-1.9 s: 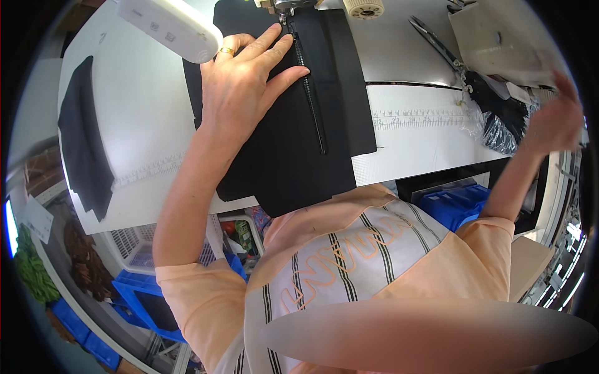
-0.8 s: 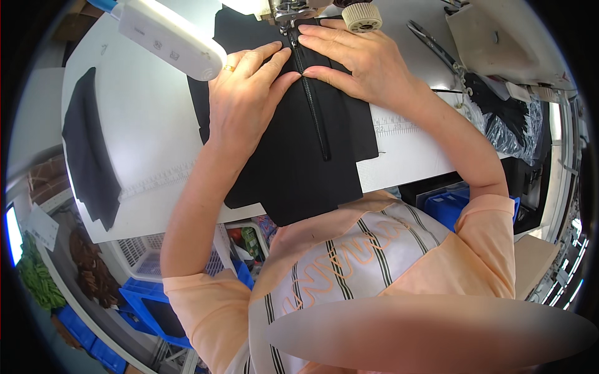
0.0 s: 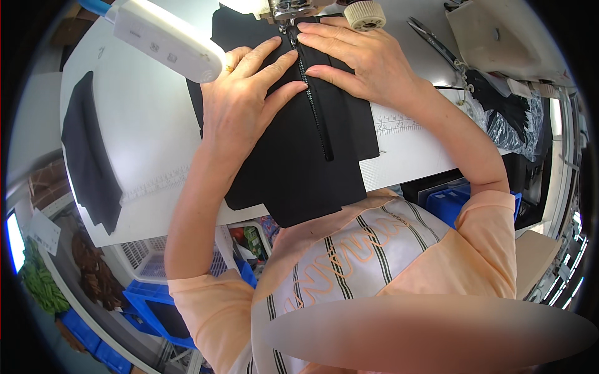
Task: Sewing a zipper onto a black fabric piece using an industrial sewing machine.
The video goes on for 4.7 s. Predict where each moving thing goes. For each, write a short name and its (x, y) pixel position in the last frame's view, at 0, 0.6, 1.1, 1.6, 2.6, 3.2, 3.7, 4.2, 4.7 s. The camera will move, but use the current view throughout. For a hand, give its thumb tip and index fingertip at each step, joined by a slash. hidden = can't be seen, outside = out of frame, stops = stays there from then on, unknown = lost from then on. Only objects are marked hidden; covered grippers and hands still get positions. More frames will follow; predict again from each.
black fabric panel with zipper: (291, 108) (288, 100) (289, 101) (289, 98) (276, 93) (270, 82) (263, 81) (272, 88) (273, 88)
left hand: (299, 86)/(290, 55) (292, 74)/(286, 45) (299, 77)/(291, 51) (298, 81)/(291, 54) (310, 134)/(301, 73) (291, 120)/(284, 104) (293, 106)/(278, 100) (304, 177)/(310, 145) (291, 173)/(308, 149)
right hand: (312, 73)/(303, 38) (309, 63)/(301, 30) (303, 48)/(302, 22) (318, 32)/(318, 19) (362, 127)/(340, 104) (349, 172)/(352, 165) (331, 144)/(320, 138) (333, 184)/(335, 167) (335, 188)/(338, 172)

